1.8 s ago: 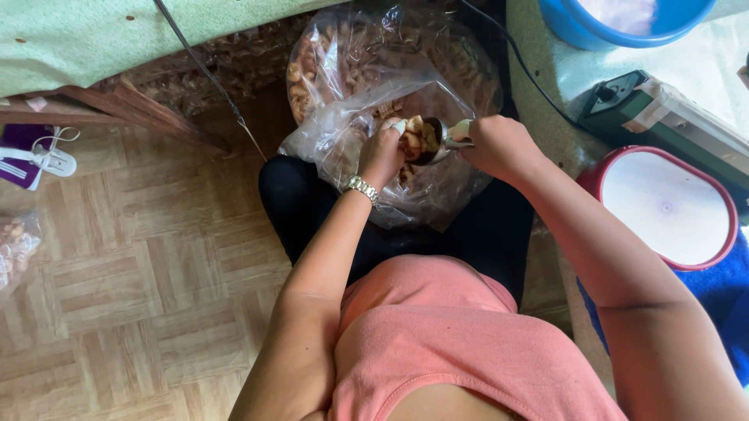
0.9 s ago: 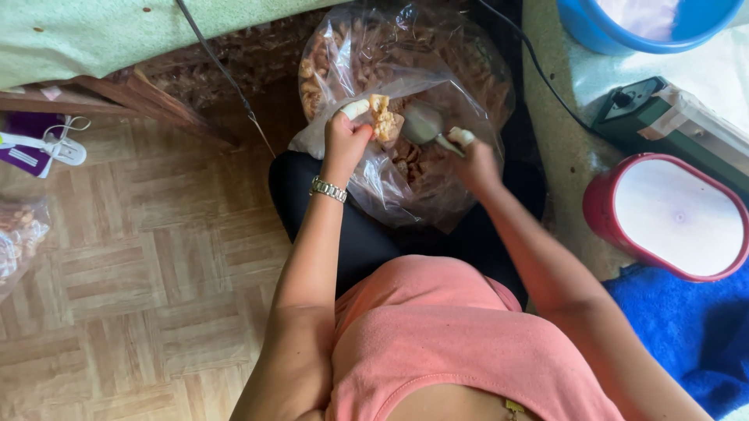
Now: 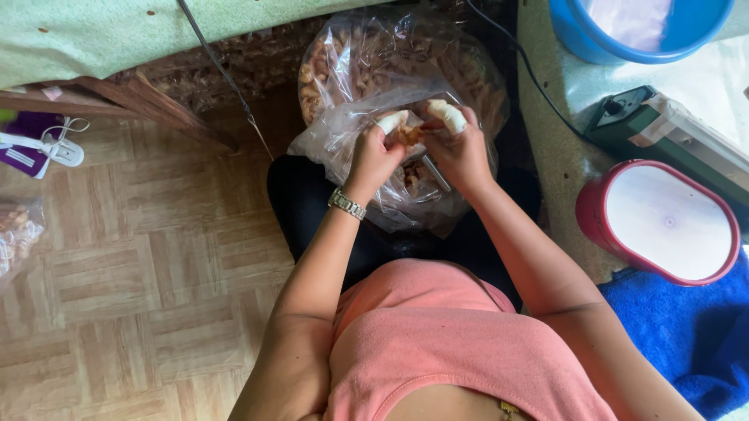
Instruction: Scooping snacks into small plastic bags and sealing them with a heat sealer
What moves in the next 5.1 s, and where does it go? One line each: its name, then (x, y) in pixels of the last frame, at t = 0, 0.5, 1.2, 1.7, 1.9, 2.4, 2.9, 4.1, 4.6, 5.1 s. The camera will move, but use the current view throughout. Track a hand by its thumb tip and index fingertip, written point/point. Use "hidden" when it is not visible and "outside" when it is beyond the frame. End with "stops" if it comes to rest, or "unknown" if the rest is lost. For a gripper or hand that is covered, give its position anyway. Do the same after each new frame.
small clear plastic bag: (410, 139) (443, 136) (444, 140) (446, 146) (444, 141) (442, 142) (449, 143) (451, 147) (469, 143) (504, 163)
left hand: (406, 147)/(407, 129) (432, 148)/(437, 116) (441, 162)/(437, 98) (420, 150)/(419, 135) (417, 160)/(412, 129) (405, 161)/(402, 132) (417, 161)/(410, 123) (432, 158)/(424, 119) (441, 153)/(441, 127) (440, 145)/(493, 130)
right hand: (422, 137)/(427, 111) (458, 140)/(471, 110) (444, 154)/(453, 109) (496, 147)/(521, 94) (509, 139)/(528, 95) (502, 152)/(518, 115) (520, 136)/(530, 120) (483, 161)/(493, 137) (494, 167)/(514, 134) (540, 192)/(557, 156)

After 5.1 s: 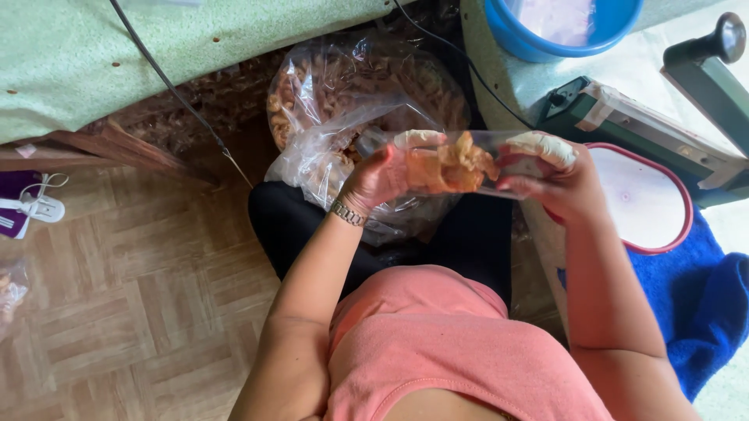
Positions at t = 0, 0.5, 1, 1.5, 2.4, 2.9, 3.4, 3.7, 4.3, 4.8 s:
small clear plastic bag: (456, 165) (533, 165) (689, 155) outside outside (679, 119) (613, 155) (656, 180) (655, 167) (641, 174)
green heat sealer with lever: (638, 138) (638, 138) (638, 138) (638, 138) (638, 138) (638, 138) (638, 138) (638, 138) (708, 134) (726, 139)
left hand: (394, 154)/(444, 136) (505, 188)/(563, 132) (689, 179)/(737, 130) outside outside (603, 69)/(596, 43) (604, 87)/(624, 59) (678, 89)/(680, 91) (679, 78)/(705, 69) outside/(711, 58)
right hand: (494, 187)/(503, 153) (561, 181)/(573, 132) outside outside outside (713, 56)/(702, 49) (677, 62)/(655, 72) (727, 118)/(701, 104) (734, 107)/(727, 85) (719, 90)/(714, 96)

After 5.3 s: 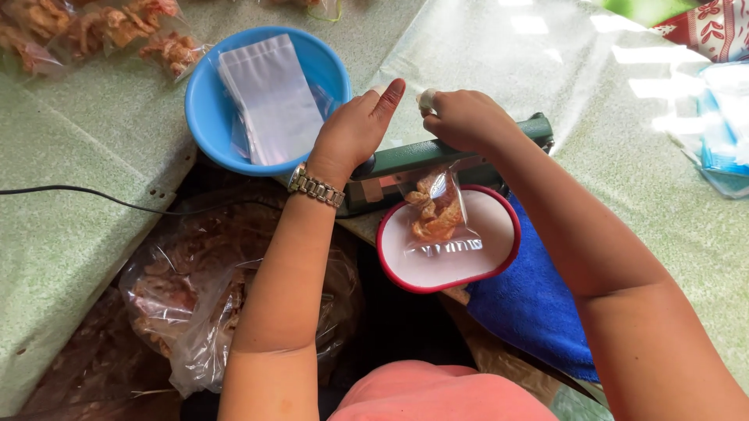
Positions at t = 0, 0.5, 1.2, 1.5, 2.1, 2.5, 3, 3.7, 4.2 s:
metal scoop: (252, 335) (252, 335) (252, 335) (252, 335) (252, 335) (252, 335) (252, 335) (263, 313) (273, 311)
small clear plastic bag: (437, 209) (439, 207) (436, 228) (445, 213) (299, 346) hidden hidden hidden hidden
small clear plastic bag: (272, 99) (272, 99) (272, 99) (272, 99) (272, 99) (277, 104) (248, 133) outside outside
green heat sealer with lever: (445, 167) (447, 166) (427, 144) stops
left hand: (408, 82)/(386, 122) (409, 78)/(388, 120) (405, 214)/(396, 192) (453, 215)/(415, 184) (287, 354)/(320, 306) (320, 139)/(293, 133) (218, 208)/(203, 184) outside outside
right hand: (422, 119)/(436, 122) (424, 116)/(436, 118) (440, 113)/(434, 100) (445, 117)/(438, 105) (447, 121)/(443, 111) (444, 120)/(441, 110) (455, 91)/(457, 83) (299, 322)/(305, 313) (292, 304)/(293, 301)

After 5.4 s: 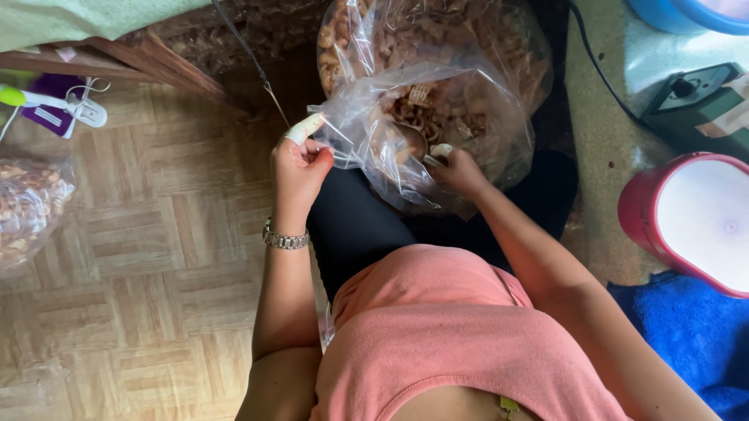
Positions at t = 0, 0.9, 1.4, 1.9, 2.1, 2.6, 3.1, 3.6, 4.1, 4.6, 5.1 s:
metal scoop: (410, 143) (422, 127) (462, 113) (464, 110) (466, 118) (465, 124) (477, 124) (493, 130) (488, 135) (478, 120) (466, 120)
small clear plastic bag: (339, 138) (366, 112) (397, 117) (416, 123) (420, 120) (430, 126) (430, 120) (446, 127) (448, 137) (449, 134) (446, 125)
left hand: (329, 152)/(322, 121) (350, 123)/(360, 82) (389, 118)/(396, 88) (427, 123)/(426, 107) (422, 117)/(422, 92) (442, 121)/(439, 95) (433, 121)/(428, 92) (434, 123)/(449, 95) (447, 136)/(447, 122) (441, 130)/(448, 115) (435, 130)/(437, 125)
right hand: (428, 172)/(428, 154) (442, 164)/(443, 149) (478, 157)/(482, 144) (478, 160)/(485, 143) (480, 167)/(487, 152) (483, 169)/(486, 155) (501, 171)/(505, 155) (532, 173)/(538, 145) (529, 168)/(543, 151) (522, 142)/(540, 136) (510, 124)/(509, 132)

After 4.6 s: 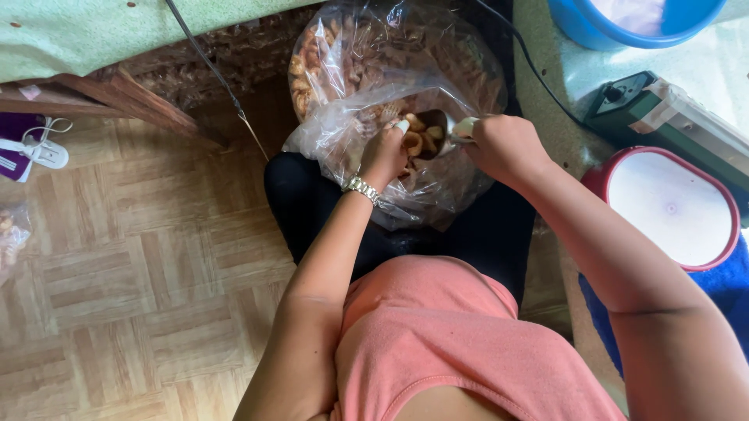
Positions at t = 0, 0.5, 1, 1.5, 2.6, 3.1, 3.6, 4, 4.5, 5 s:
metal scoop: (431, 134) (419, 133) (418, 122) hidden hidden (413, 130) stops
small clear plastic bag: (407, 150) (404, 142) (374, 134) (390, 141) (395, 128) (398, 128) (418, 151) (419, 143) (387, 161) (373, 162)
left hand: (400, 147)/(405, 134) (395, 148)/(396, 143) (372, 147)/(366, 124) (383, 153)/(378, 134) (387, 138)/(386, 136) (389, 121)/(399, 106) (428, 131)/(422, 112) (423, 135)/(417, 73) (351, 157)/(374, 123) (343, 174)/(340, 150)
right hand: (471, 151)/(486, 144) (458, 134)/(457, 141) (440, 147)/(454, 139) (391, 151)/(399, 113) (398, 134)/(406, 103) (415, 142)/(409, 115) (431, 123)/(413, 92) (434, 120)/(422, 91) (419, 170)/(413, 145) (389, 181)/(391, 174)

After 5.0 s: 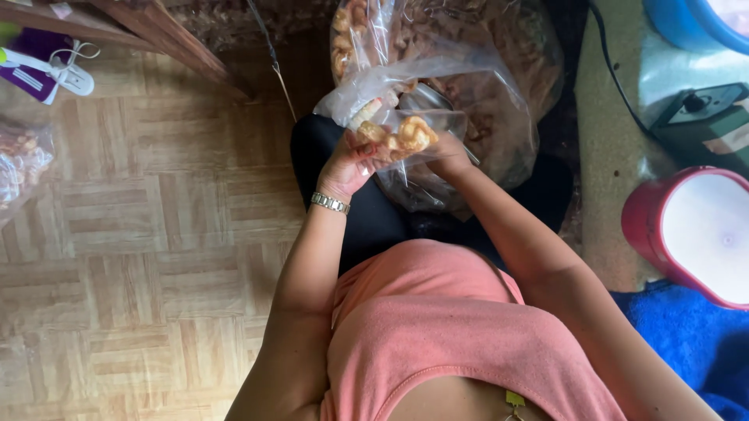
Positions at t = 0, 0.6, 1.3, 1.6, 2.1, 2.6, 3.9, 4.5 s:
small clear plastic bag: (410, 137) (367, 118) (451, 110) (554, 122) outside outside outside (328, 106)
left hand: (375, 146)/(375, 119) (349, 131)/(339, 97) (427, 127)/(421, 87) (457, 111)/(524, 74) outside outside (709, 217)/outside (365, 154)/(348, 131)
right hand: (420, 158)/(422, 151) (482, 124)/(494, 103) (506, 127)/(515, 88) (606, 137)/(650, 92) outside outside outside (429, 133)/(432, 117)

